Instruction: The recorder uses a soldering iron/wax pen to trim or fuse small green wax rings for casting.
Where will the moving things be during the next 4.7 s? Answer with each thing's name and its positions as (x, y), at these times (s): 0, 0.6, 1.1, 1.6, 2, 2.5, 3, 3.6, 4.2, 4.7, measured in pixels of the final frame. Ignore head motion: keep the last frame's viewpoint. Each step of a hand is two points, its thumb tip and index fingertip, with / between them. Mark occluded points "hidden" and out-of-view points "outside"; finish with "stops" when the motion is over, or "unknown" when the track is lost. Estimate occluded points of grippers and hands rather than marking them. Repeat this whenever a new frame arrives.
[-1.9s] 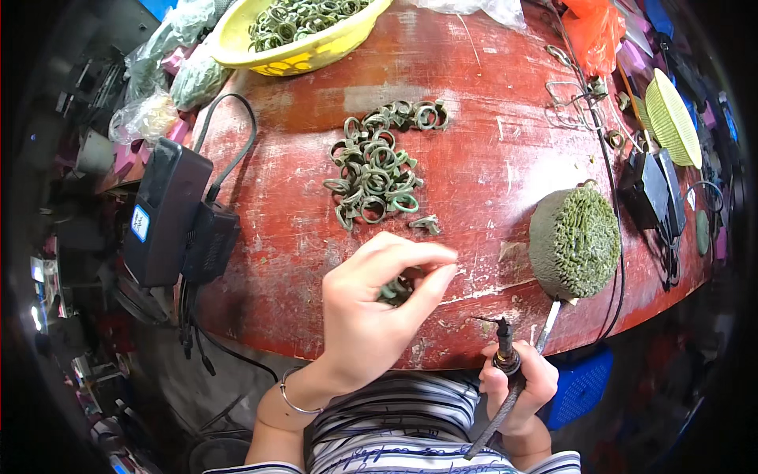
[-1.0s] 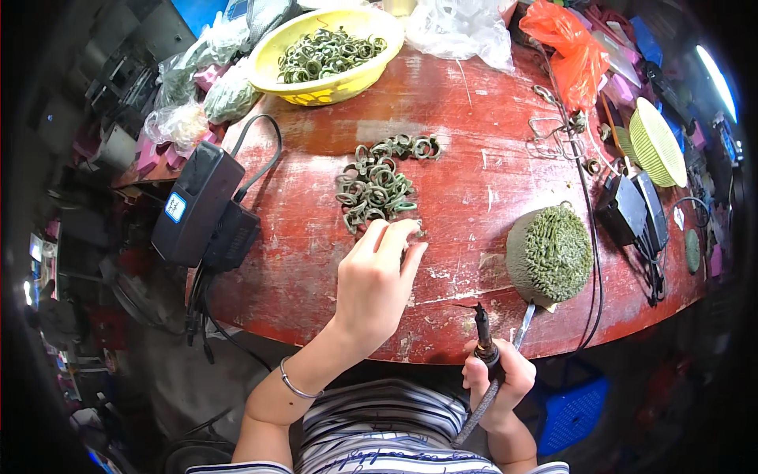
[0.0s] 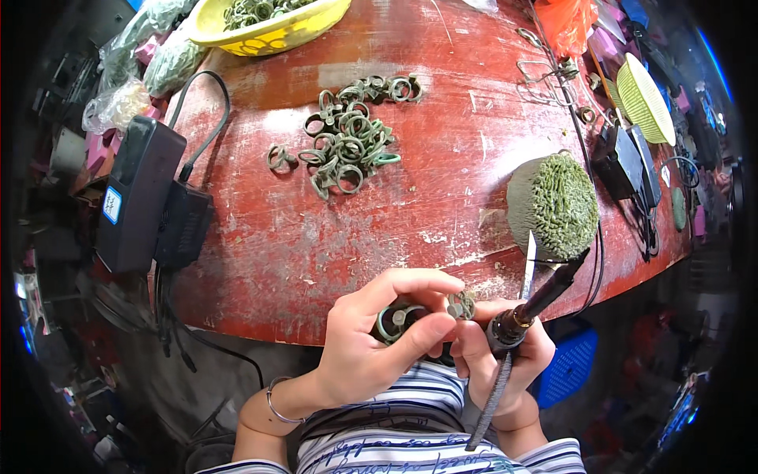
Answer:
black soldering iron: (526, 313) (490, 331) (489, 328) (509, 328) (494, 325) (500, 321) (496, 316) (463, 282) (497, 280) (498, 293)
long flat metal blade: (508, 353) (510, 357) (510, 357) (518, 359) (514, 357) (518, 353) (517, 356) (480, 342) (493, 334) (492, 337)
handful of green wax rings: (398, 320) (373, 308) (374, 308) (373, 307) (378, 322) (336, 270) (300, 225) (350, 273) (348, 291) (370, 311)
olive green wax ring: (461, 306) (425, 278) (423, 275) (422, 274) (423, 266) hidden hidden hidden hidden hidden
olive green wax ring: hidden hidden hidden hidden hidden hidden hidden (413, 234) (440, 283) (438, 291)
olive green wax ring: hidden hidden hidden hidden hidden hidden hidden (404, 243) (366, 253) (435, 242)
left hand: (450, 322)/(450, 280) (417, 298)/(411, 275) (417, 298)/(412, 275) (416, 297)/(410, 275) (417, 303)/(422, 282) (318, 240)/(346, 244) (328, 208)/(314, 180) (391, 259)/(390, 226) (381, 268)/(363, 206) (421, 312)/(422, 267)
right hand: (456, 329)/(468, 307) (455, 350)/(484, 325) (456, 346)/(487, 328) (468, 350)/(491, 334) (468, 342)/(489, 323) (482, 338)/(495, 321) (485, 338)/(494, 317) (420, 320)/(440, 285) (430, 306)/(447, 286) (428, 322)/(444, 293)

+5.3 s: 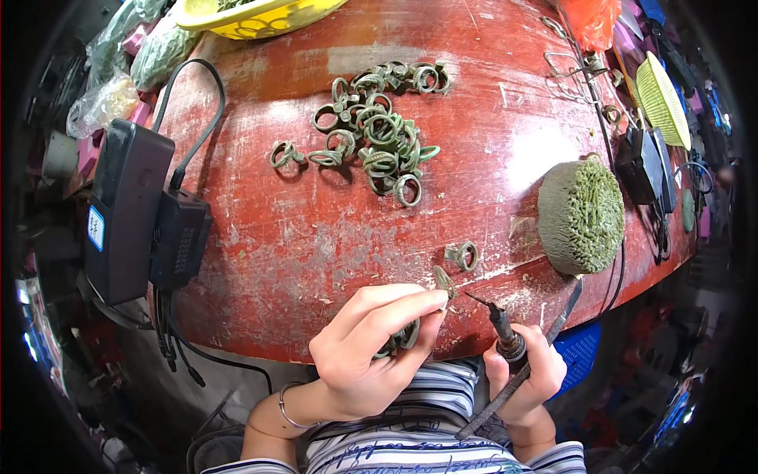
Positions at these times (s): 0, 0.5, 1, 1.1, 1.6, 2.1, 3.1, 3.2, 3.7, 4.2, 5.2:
black soldering iron: (507, 335) (520, 332) (520, 326) (528, 334) (545, 336) (503, 343) (504, 336) (514, 337) (497, 336) (516, 332) (468, 266)
long flat metal blade: (525, 369) (532, 367) (529, 369) (532, 368) (529, 366) (526, 372) (527, 370) (530, 370) (524, 371) (536, 370) (483, 328)
handful of green wax rings: (399, 339) (377, 307) (429, 289) (421, 304) (420, 348) (387, 324) (387, 325) (387, 325) (401, 343) (369, 280) (423, 307)
olive green wax ring: (462, 255) (462, 255) (469, 259) (472, 267) (483, 332) (442, 296) (440, 295) (440, 295) (437, 286) hidden hidden
left hand: (431, 316)/(439, 291) (371, 298)/(394, 273) (446, 277)/(448, 252) (450, 287)/(452, 261) (475, 345)/(479, 311) (438, 314)/(422, 292) unknown
right hand: (472, 354)/(502, 325) (482, 351)/(506, 328) (471, 353)/(499, 314) (473, 352)/(500, 312) (469, 362)/(476, 336) (469, 363)/(500, 337) (473, 357)/(505, 335) (478, 361)/(504, 338) (473, 357)/(501, 332) (486, 357)/(507, 334) (455, 295)/(478, 263)

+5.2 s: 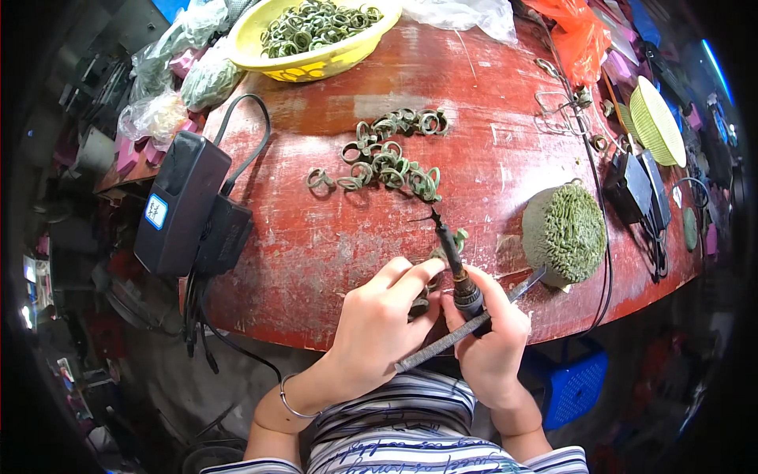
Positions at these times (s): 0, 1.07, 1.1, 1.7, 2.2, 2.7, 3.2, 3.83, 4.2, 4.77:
black soldering iron: (458, 273) (422, 214) (424, 210) (419, 203) (470, 227) (510, 288) (516, 338) (525, 328) (515, 322) (498, 345)
long flat metal blade: (471, 326) (454, 270) (456, 267) (454, 254) (498, 308) (505, 355) (508, 401) (526, 384) (528, 363) (518, 372)
handful of green wax rings: (419, 305) (329, 305) (328, 306) (331, 298) (357, 327) (364, 348) (365, 390) (411, 357) (407, 324) (405, 319)
olive green wax ring: hidden hidden hidden hidden (420, 276) (426, 334) (440, 375) (466, 351) (445, 304) (443, 296)
bright green wax ring: (457, 239) hidden hidden hidden (445, 257) stops
left hand: (436, 295)/(439, 264) (376, 293)/(361, 305) (372, 292)/(359, 305) (371, 295)/(364, 312) (403, 298)/(407, 271) (423, 354)/(413, 325) (427, 393)/(430, 358) (463, 367)/(470, 324) (449, 317)/(445, 284) (445, 311)/(439, 273)
right hand: (448, 298)/(466, 270) (426, 248)/(435, 214) (428, 243)/(437, 210) (429, 229)/(433, 202) (422, 285)/(429, 288) (436, 342)/(437, 325) (450, 384)/(445, 370) (477, 367)/(470, 356) (482, 347)/(508, 318) (469, 361)/(500, 342)

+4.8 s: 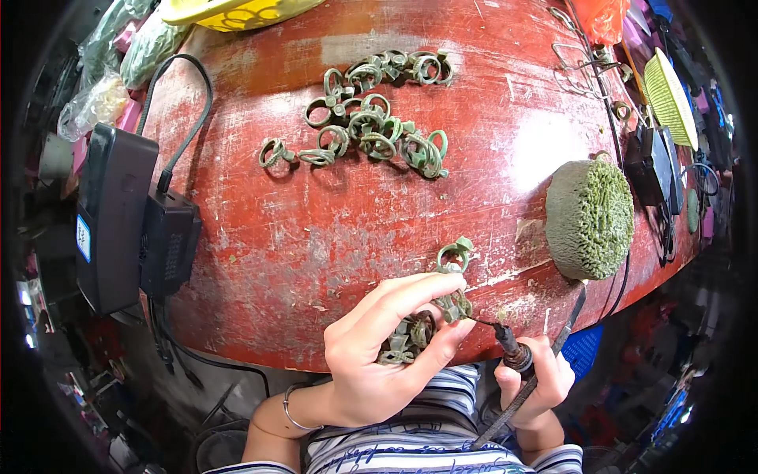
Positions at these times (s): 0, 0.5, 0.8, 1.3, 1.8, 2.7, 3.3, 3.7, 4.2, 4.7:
black soldering iron: (512, 347) (509, 347) (508, 346) (510, 344) (521, 345) (489, 339) (484, 334) (500, 327) (459, 289) (504, 329)
long flat metal blade: (533, 379) (533, 377) (534, 378) (534, 378) (537, 377) (522, 373) (519, 370) (523, 370) (492, 342) (514, 376)
handful of green wax rings: (406, 338) (407, 339) (406, 338) (405, 337) (405, 342) (375, 336) (378, 337) (348, 317) (351, 345) (392, 357)
olive green wax ring: (454, 306) (454, 305) (453, 304) (452, 303) (453, 307) (420, 298) (424, 302) hidden hidden hidden
olive green wax ring: (433, 306) (433, 306) (433, 306) (433, 306) (433, 306) (433, 306) (433, 306) (433, 306) (449, 323) (468, 356)
right hand: (478, 367)/(513, 343) (477, 368)/(514, 343) (478, 367)/(512, 343) (480, 365)/(513, 342) (490, 366)/(514, 344) (458, 360)/(497, 336) (459, 356)/(497, 332) (464, 356)/(497, 332) (449, 330)/(465, 299) (458, 355)/(482, 320)

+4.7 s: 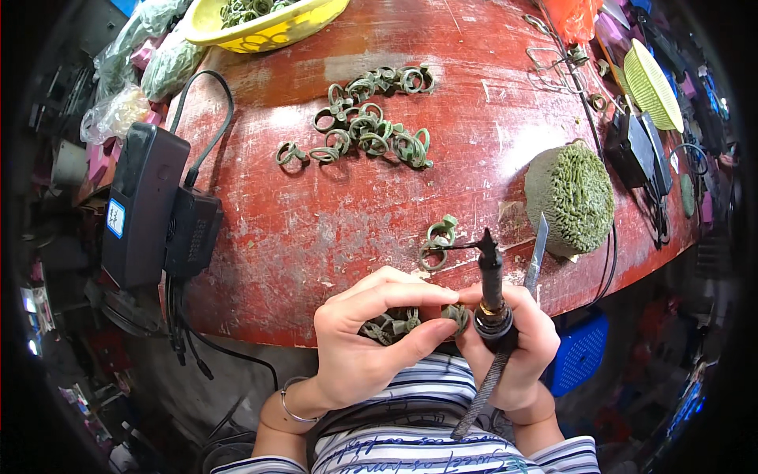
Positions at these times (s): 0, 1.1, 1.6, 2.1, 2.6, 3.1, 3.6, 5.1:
black soldering iron: (491, 299) (509, 308) (458, 236) (470, 230) (509, 260) (521, 283) (533, 277) (516, 322)
long flat metal blade: (506, 344) (527, 351) (492, 290) (502, 289) (527, 311) (520, 327) (526, 331) (530, 353)
handful of green wax rings: (390, 326) (359, 309) (354, 302) (407, 269) (415, 275) (394, 312) (382, 309) (382, 309)
olive green wax ring: (456, 316) (410, 278) hidden hidden hidden hidden hidden hidden
bright green wax ring: (443, 232) (443, 232) (443, 232) (432, 248) (441, 258) (453, 289) (446, 282) (431, 268)
olive green wax ring: (432, 255) (432, 255) (432, 255) (443, 262) (454, 270) (464, 277) (475, 270) (465, 257)
left hand: (445, 330)/(445, 294) (405, 300)/(397, 274) (349, 289)/(371, 279) (434, 259)/(425, 228) (444, 265)/(438, 246) (454, 312)/(440, 279) (437, 305)/(430, 277) (426, 293)/(416, 267)
right hand: (451, 327)/(469, 289) (474, 337)/(499, 311) (450, 271)/(464, 231) (455, 267)/(461, 234) (474, 286)/(488, 253) (459, 309)/(471, 283) (472, 295)/(483, 276) (477, 342)/(503, 319)

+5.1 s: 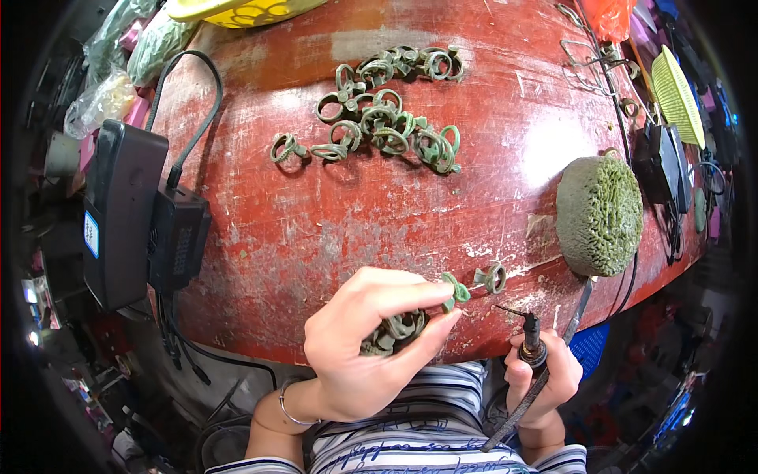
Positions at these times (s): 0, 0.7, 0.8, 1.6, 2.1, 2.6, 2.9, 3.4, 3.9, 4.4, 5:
black soldering iron: (532, 341) (525, 339) (531, 334) (583, 318) (544, 331) (517, 155) (452, 132) (493, 211) (477, 219) (513, 227) (534, 284)
long flat metal blade: (542, 374) (540, 373) (543, 372) (560, 364) (542, 366) (540, 261) (493, 209) (527, 284) (518, 292) (537, 302) (548, 342)
handful of green wax rings: (394, 332) (383, 338) (365, 330) (416, 342) (413, 352) (369, 323) (346, 318) (365, 300) (382, 300) (433, 315) (416, 340)
bright green wax ring: (454, 292) (438, 303) (424, 334) hidden hidden hidden hidden hidden hidden hidden hidden
olive green wax ring: (490, 278) (490, 278) (490, 278) (489, 332) (469, 302) hidden hidden hidden hidden hidden hidden
olive green wax ring: hidden hidden hidden hidden hidden (440, 157) (420, 177) (456, 257) (453, 274) (484, 287) (480, 300)
bright green wax ring: hidden hidden hidden (449, 140) (449, 140) (449, 140) (423, 167) (455, 248) (450, 251) stops
left hand: (443, 314)/(437, 289) (432, 327)/(426, 298) (412, 329)/(409, 296) (480, 359)/(472, 317) (459, 335)/(464, 318) (344, 299)/(380, 276) (352, 287)/(372, 289) (410, 293)/(403, 241) (425, 296)/(419, 247) (464, 301)/(465, 278) (464, 322)/(467, 295)
right hand: (490, 361)/(518, 336) (484, 360)/(516, 333) (485, 352)/(516, 323) (497, 346)/(501, 333) (484, 342)/(512, 302) (482, 205)/(496, 166) (445, 182)/(465, 171) (472, 257)/(479, 236) (469, 266)/(472, 249) (486, 280)/(487, 269) (487, 319)/(510, 276)

